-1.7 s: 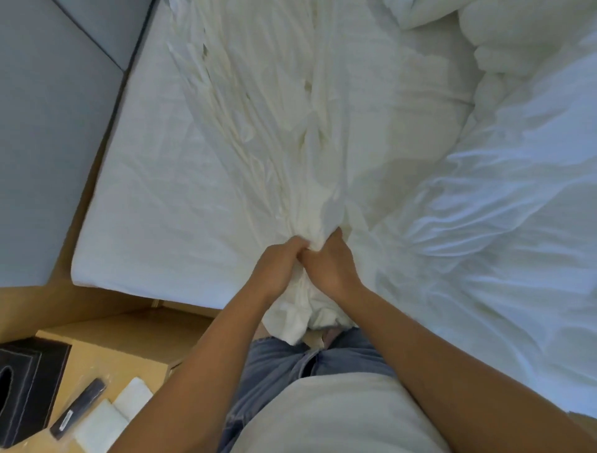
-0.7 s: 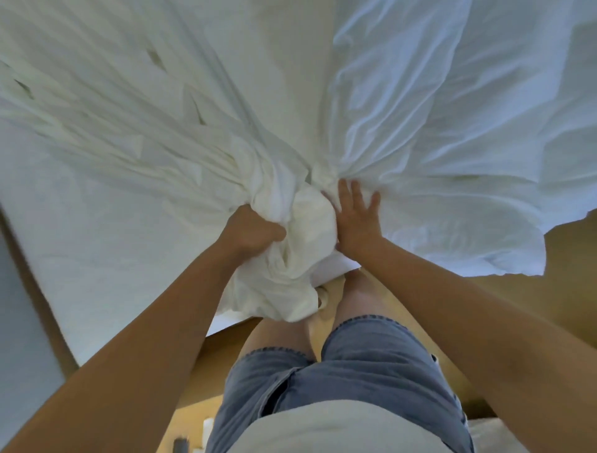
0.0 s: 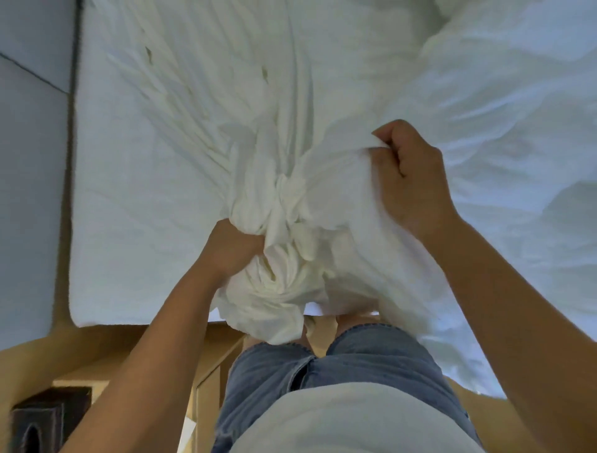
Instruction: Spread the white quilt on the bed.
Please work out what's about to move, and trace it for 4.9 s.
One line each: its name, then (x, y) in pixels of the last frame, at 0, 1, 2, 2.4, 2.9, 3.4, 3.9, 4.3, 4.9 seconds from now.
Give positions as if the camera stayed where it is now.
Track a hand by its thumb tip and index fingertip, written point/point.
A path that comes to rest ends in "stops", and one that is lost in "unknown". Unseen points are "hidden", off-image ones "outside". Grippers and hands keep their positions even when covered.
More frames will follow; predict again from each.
white sheet (duvet cover): (247, 159) (60, 148) (53, 159) (87, 157) (75, 161) (90, 159) (79, 161) (86, 154) (92, 159)
white padded quilt: (504, 187) (198, 103) (223, 127) stops
left hand: (278, 236)/(265, 220) (71, 255)/(99, 234) (2, 229)/(124, 218) (127, 246)/(116, 240) (113, 252)/(88, 236) (130, 250)/(126, 240) (130, 246)/(128, 243) (132, 253)/(118, 231) (156, 253)/(150, 248)
right hand: (381, 146)/(368, 147) (148, 226)/(133, 206) (93, 271)/(105, 252) (132, 260)/(133, 250) (140, 263)/(131, 255) (133, 267)/(129, 262) (97, 259)/(103, 263) (118, 273)/(130, 258) (124, 264)/(133, 254)

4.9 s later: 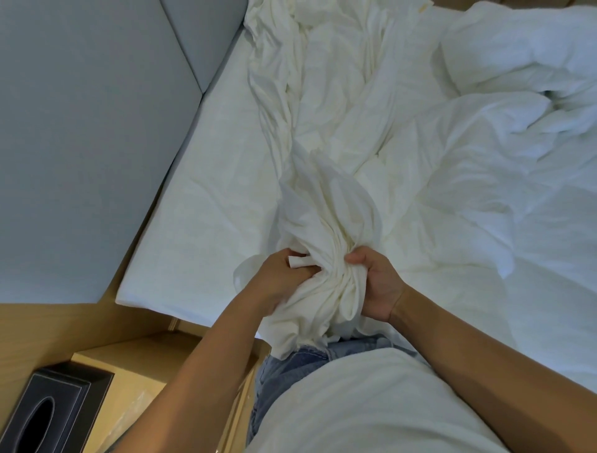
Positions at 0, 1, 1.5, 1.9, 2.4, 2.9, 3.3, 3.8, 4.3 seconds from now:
white sheet (duvet cover): (322, 168) (326, 179) (338, 186) (341, 194) (344, 194) (332, 192) (329, 194) (329, 199) (326, 200)
left hand: (322, 261)/(316, 255) (304, 269)/(313, 274) (267, 260)/(271, 261) (293, 282)/(284, 280) (309, 272)/(304, 264) (290, 275)/(285, 277) (323, 268)/(313, 268) (305, 289)/(321, 297) (299, 298)/(309, 301)
right hand: (341, 265)/(313, 256) (346, 267)/(330, 265) (356, 290)/(346, 282) (359, 297)/(355, 295) (367, 290)/(408, 267) (351, 236)/(358, 234) (349, 277)/(345, 262) (303, 311)/(323, 283) (331, 303)/(329, 302)

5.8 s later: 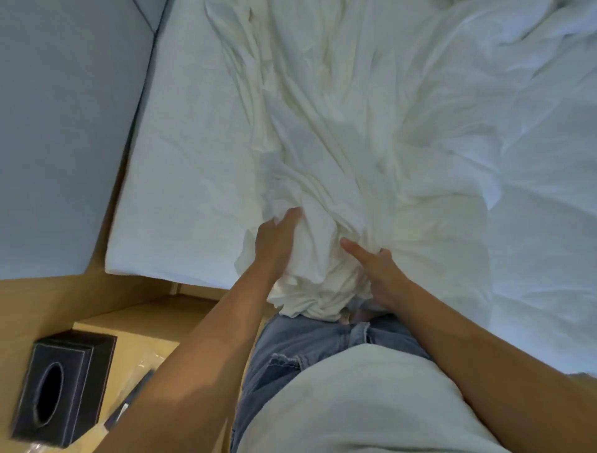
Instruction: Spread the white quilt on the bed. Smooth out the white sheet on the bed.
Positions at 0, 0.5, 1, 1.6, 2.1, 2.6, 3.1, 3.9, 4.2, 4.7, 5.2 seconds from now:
white sheet (duvet cover): (312, 145) (306, 140) (300, 148) (241, 151) (268, 194) (262, 183) (269, 193) (294, 198) (290, 190) (294, 164) (294, 164)
left hand: (300, 207)/(296, 221) (307, 211)/(295, 206) (275, 198)/(266, 199) (103, 169)/(97, 185) (172, 216)/(136, 218) (210, 212)/(217, 220) (184, 222)/(186, 236) (262, 249)/(263, 259) (340, 276)/(341, 285) (495, 352)/(476, 340) outside
right hand: (337, 236)/(372, 248) (318, 224)/(315, 219) (304, 236)/(301, 234) (204, 206)/(214, 198) (281, 256)/(281, 252) (260, 243)/(268, 243) (326, 253)/(335, 244) (441, 283)/(447, 270) (450, 294)/(463, 280) (557, 406)/(552, 399) outside

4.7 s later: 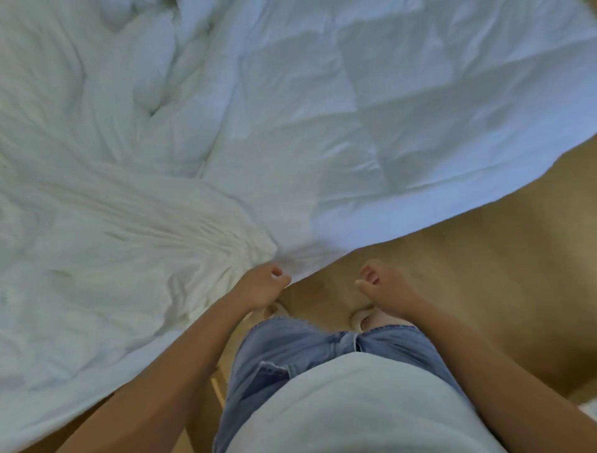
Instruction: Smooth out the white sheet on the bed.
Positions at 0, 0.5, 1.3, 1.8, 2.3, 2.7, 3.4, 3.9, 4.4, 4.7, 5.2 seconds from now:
left hand: (289, 275)/(284, 274) (518, 246)/(508, 252) outside outside outside outside outside outside outside outside outside
right hand: (354, 281)/(357, 277) (595, 292)/(591, 297) outside outside outside outside outside outside outside outside outside

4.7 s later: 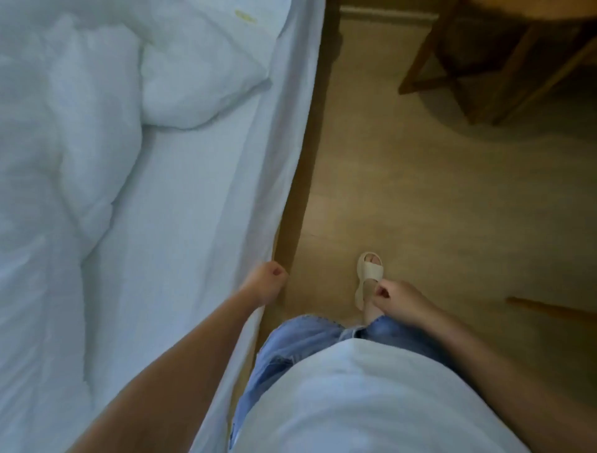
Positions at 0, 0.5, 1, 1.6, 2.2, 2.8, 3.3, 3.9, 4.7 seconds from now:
white sheet (duvet cover): (247, 14) (247, 14) (247, 14) (246, 13) (213, 6) outside outside outside outside
left hand: (284, 276)/(286, 283) (260, 132)/(264, 132) (216, 11)/(219, 17) outside outside outside outside outside outside
right hand: (376, 296)/(378, 302) (294, 100)/(300, 107) outside/(241, 5) outside outside outside outside outside outside

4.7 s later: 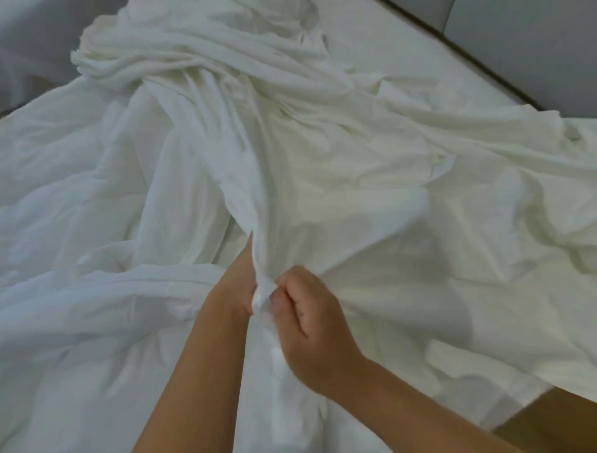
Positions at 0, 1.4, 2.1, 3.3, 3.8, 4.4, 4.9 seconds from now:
white sheet (duvet cover): (336, 177) (374, 176) (370, 174) (353, 187) (369, 185) (366, 197) (362, 198)
left hand: (285, 243)/(283, 241) (271, 245)/(277, 244) (295, 247)/(307, 245) (305, 241)/(311, 250) unknown
right hand: (273, 285)/(279, 310) (324, 241)/(317, 232) (325, 243)/(338, 203) (296, 284)/(273, 267) (315, 226)/(315, 241) (317, 267)/(319, 227) (380, 226)/(398, 201)

